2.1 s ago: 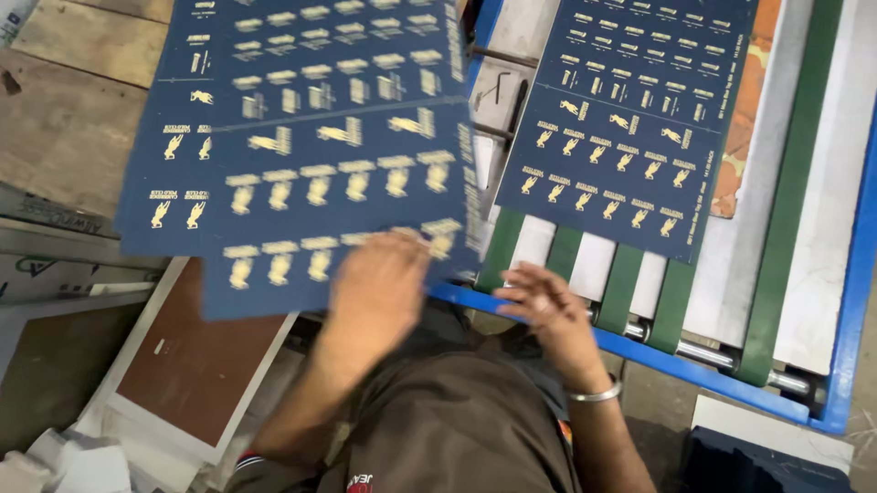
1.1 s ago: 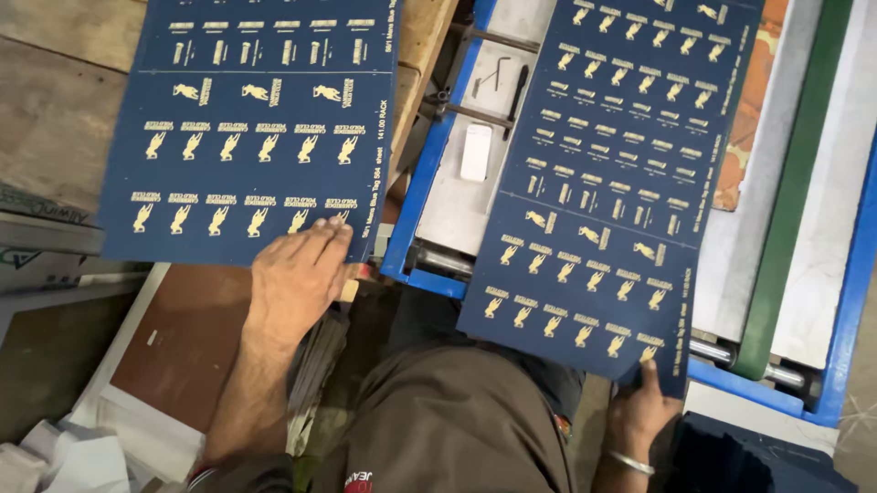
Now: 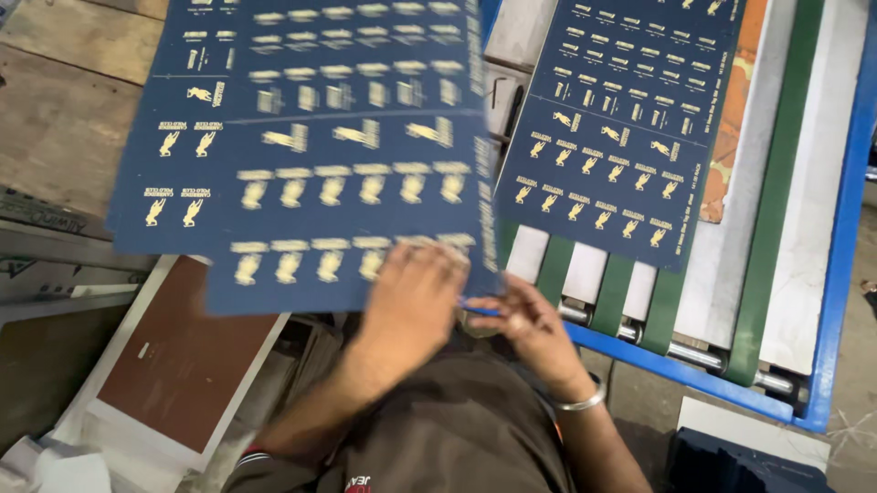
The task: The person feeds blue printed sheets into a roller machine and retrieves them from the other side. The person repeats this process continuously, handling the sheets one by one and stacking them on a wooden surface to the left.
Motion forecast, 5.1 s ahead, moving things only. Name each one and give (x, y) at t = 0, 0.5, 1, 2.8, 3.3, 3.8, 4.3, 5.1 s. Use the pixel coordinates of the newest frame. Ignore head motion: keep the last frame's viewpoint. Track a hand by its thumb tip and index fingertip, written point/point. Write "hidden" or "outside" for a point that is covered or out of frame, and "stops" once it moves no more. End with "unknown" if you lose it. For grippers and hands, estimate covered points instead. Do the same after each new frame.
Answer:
blue printed sheet: (354, 137) (550, 176) (604, 235) (639, 70) (639, 70) hidden hidden hidden
blue printed sheet: (175, 116) (175, 116) (175, 116) (591, 200) (603, 208) (677, 148) (720, 70) (720, 70)
blue printed sheet: hidden hidden hidden (308, 101) (308, 101) (308, 101) (328, 92) (600, 163)
left hand: (454, 300)/(460, 258) (375, 262)/(365, 216) (363, 251)/(363, 216) outside/(464, 487) (415, 273)/(423, 274) (363, 237)/(373, 204) (353, 260)/(368, 225) (384, 239)/(384, 198)
right hand: (511, 322)/(500, 278) (654, 299)/(663, 284) (670, 371)/(673, 360) (683, 334)/(695, 325) (650, 363)/(664, 353) (690, 282)/(709, 279) (664, 250)/(656, 247) (687, 278)/(699, 270)

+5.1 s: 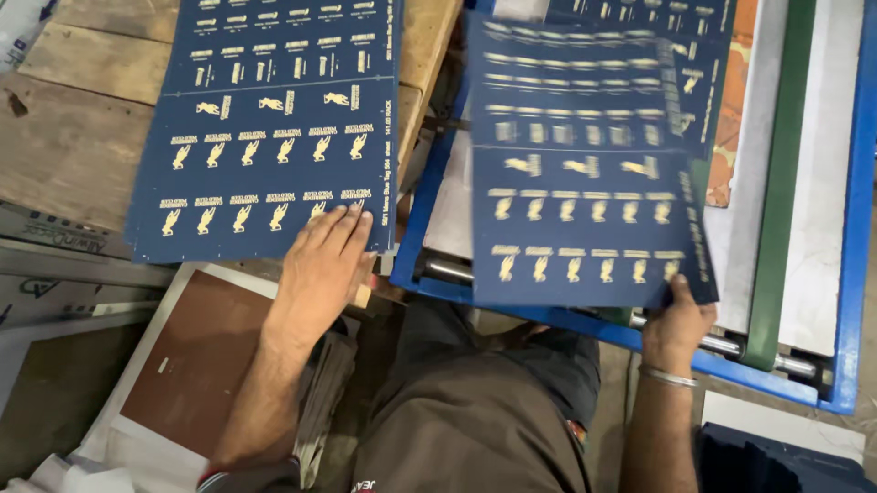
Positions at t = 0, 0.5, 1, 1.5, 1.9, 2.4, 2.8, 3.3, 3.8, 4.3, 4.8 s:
blue printed sheet: (582, 164) (603, 219) (608, 157) (589, 89) (589, 89) (589, 89) (589, 89) hidden hidden hidden hidden
blue printed sheet: (274, 104) (274, 104) (274, 104) (381, 142) (550, 176) (585, 231) (612, 189) (642, 99) stops
blue printed sheet: hidden hidden hidden (269, 115) (269, 115) (269, 115) (269, 115) (269, 122) (438, 152) (624, 202) (596, 213)
left hand: (369, 253)/(366, 212) (373, 256)/(375, 227) (364, 277)/(368, 239) (483, 316)/(480, 268) (354, 266)/(347, 221) (354, 270)/(352, 233) (357, 270)/(357, 241) (291, 260)/(297, 222) (477, 337)/(470, 279) (352, 249)/(354, 221) (348, 267)/(348, 236)
right hand: (679, 274)/(691, 264) (666, 341)/(675, 330) (632, 279)/(627, 272) (509, 280)/(494, 263) (659, 286)/(673, 273) (652, 370)/(662, 358) (662, 317)/(665, 309) (599, 282)/(588, 273) (542, 278)/(544, 263) (687, 314)/(698, 308) (648, 340)/(656, 330)

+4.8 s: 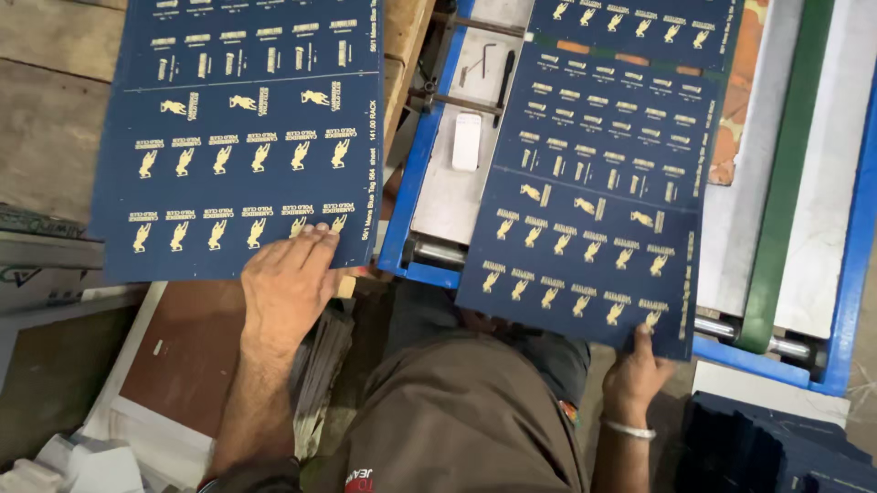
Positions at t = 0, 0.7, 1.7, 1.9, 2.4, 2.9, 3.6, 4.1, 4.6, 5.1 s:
blue printed sheet: (592, 203) (610, 6) (610, 6) (610, 6) (610, 6) hidden hidden hidden hidden hidden
blue printed sheet: (247, 104) (226, 106) (578, 163) (575, 201) (573, 165) (564, 77) (564, 77) (564, 77) (564, 77) hidden
blue printed sheet: hidden hidden (228, 106) (228, 106) (228, 106) (226, 111) (472, 159) (579, 209) (587, 157) (589, 76)
left hand: (333, 263)/(332, 232) (293, 241)/(291, 210) (332, 255)/(326, 213) (332, 254)/(328, 221) (329, 273)/(329, 224) (310, 272)/(314, 225) (393, 286)/(372, 229) (334, 252)/(329, 224) (337, 256)/(327, 215) (307, 244)/(308, 202)
right hand: (644, 328)/(652, 318) (582, 274)/(572, 262) (673, 289)/(686, 279) (664, 324)/(669, 317) (661, 285)/(671, 274) (601, 260)/(588, 251) (597, 268)/(599, 252) (655, 342)/(661, 329) (657, 279)/(668, 276) (531, 274)/(521, 259)

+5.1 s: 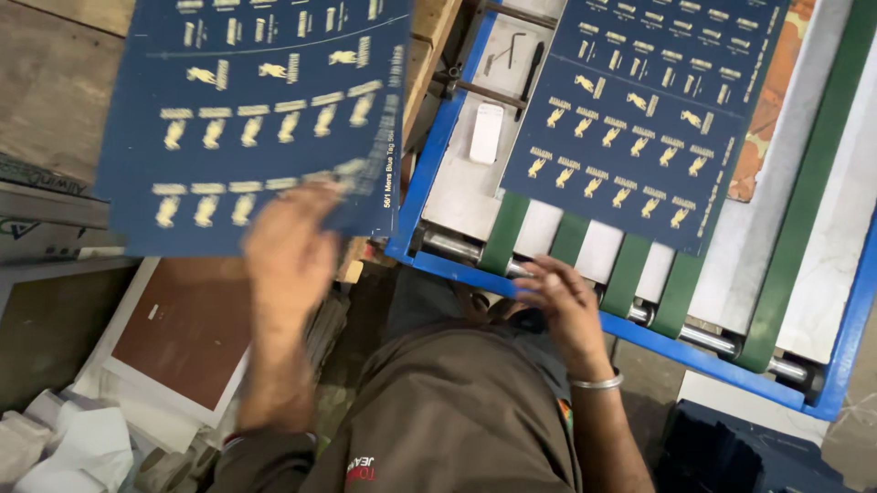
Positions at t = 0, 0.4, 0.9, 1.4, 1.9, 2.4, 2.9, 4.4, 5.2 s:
blue printed sheet: (267, 82) (414, 131) (645, 194) (630, 185) (689, 95) (689, 95) (689, 95) hidden hidden
blue printed sheet: hidden (283, 76) (283, 76) (283, 76) (283, 76) (389, 107) (608, 149) outside outside
blue printed sheet: hidden hidden hidden hidden hidden (193, 90) (193, 90) (339, 105) (645, 193)
left hand: (332, 233)/(336, 190) (471, 314)/(468, 256) (362, 246)/(361, 189) (367, 247)/(361, 204) (367, 262)/(362, 215) (482, 288)/(484, 249) (366, 259)/(354, 198) (411, 266)/(424, 223) (376, 230)/(347, 176)
right hand: (550, 278)/(539, 261) (551, 261)/(547, 246) (706, 334)/(716, 323) (681, 334)/(684, 321) (629, 278)/(617, 268) (512, 283)/(494, 252) (671, 278)/(694, 266) (530, 282)/(518, 250) (682, 326)/(697, 314)

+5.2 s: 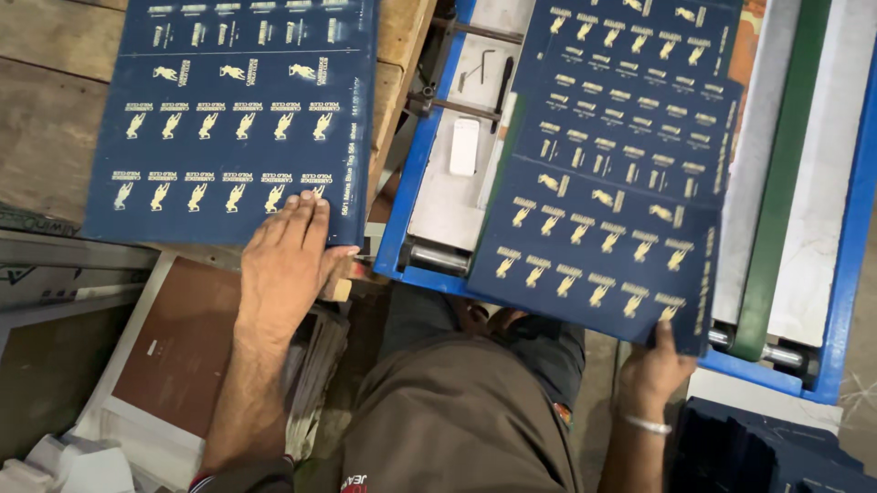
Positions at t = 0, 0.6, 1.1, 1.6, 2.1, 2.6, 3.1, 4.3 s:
blue printed sheet: (610, 194) (596, 194) (598, 127) (537, 67) (537, 67) (537, 67) (537, 67) hidden
blue printed sheet: (236, 79) (236, 79) (236, 79) (288, 108) (548, 146) (590, 212) (602, 149) (670, 44)
blue printed sheet: hidden hidden hidden (90, 173) (90, 173) (224, 100) (240, 98) (519, 160)
left hand: (353, 250)/(321, 199) (334, 250)/(323, 206) (323, 252)/(312, 216) (371, 257)/(375, 217) (339, 267)/(321, 212) (300, 221)/(291, 212) (340, 268)/(333, 235) (400, 332)/(391, 304)
right hand: (666, 322)/(680, 309) (648, 316)/(661, 302) (638, 252)/(630, 249) (509, 280)/(493, 254) (643, 268)/(654, 249) (652, 338)/(659, 327) (658, 255)/(657, 251) (638, 268)/(651, 255)

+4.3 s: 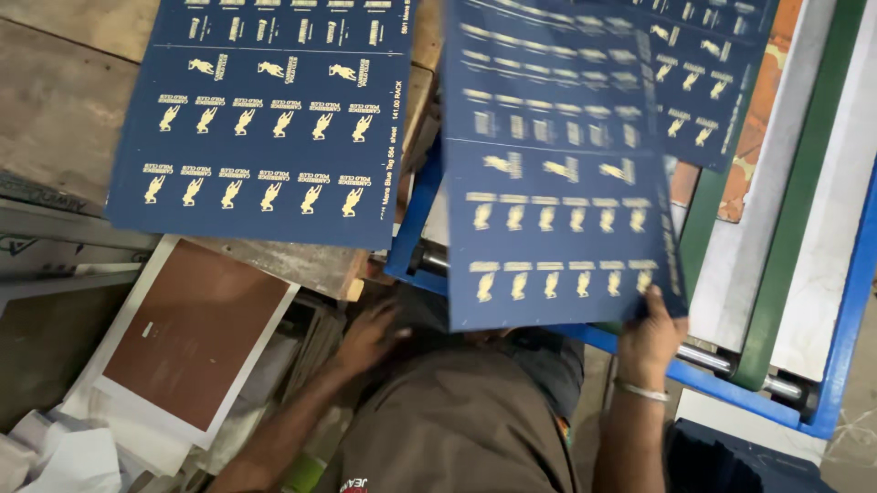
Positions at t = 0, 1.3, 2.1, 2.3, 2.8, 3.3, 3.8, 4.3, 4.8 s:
blue printed sheet: (559, 167) (691, 94) (691, 94) (691, 94) (691, 94) hidden hidden hidden hidden
blue printed sheet: (274, 75) (274, 75) (515, 155) (609, 174) (616, 203) (667, 27) stops
blue printed sheet: hidden hidden (288, 72) (288, 72) (288, 72) (304, 80) (425, 122) (621, 193) (594, 231)
left hand: (410, 328)/(403, 300) (347, 255)/(354, 222) (419, 275)/(402, 214) (383, 247)/(358, 187) (366, 255)/(365, 209) (345, 253)/(360, 210) (500, 322)/(504, 267) (374, 225)/(363, 180) (366, 247)/(370, 209)
right hand: (653, 285)/(667, 273) (652, 261)/(645, 259) (626, 277)/(632, 258) (682, 303)/(697, 291) (665, 341)/(678, 329) (606, 288)/(596, 278) (523, 273)/(519, 247) (681, 316)/(694, 305) (638, 359)/(645, 352)

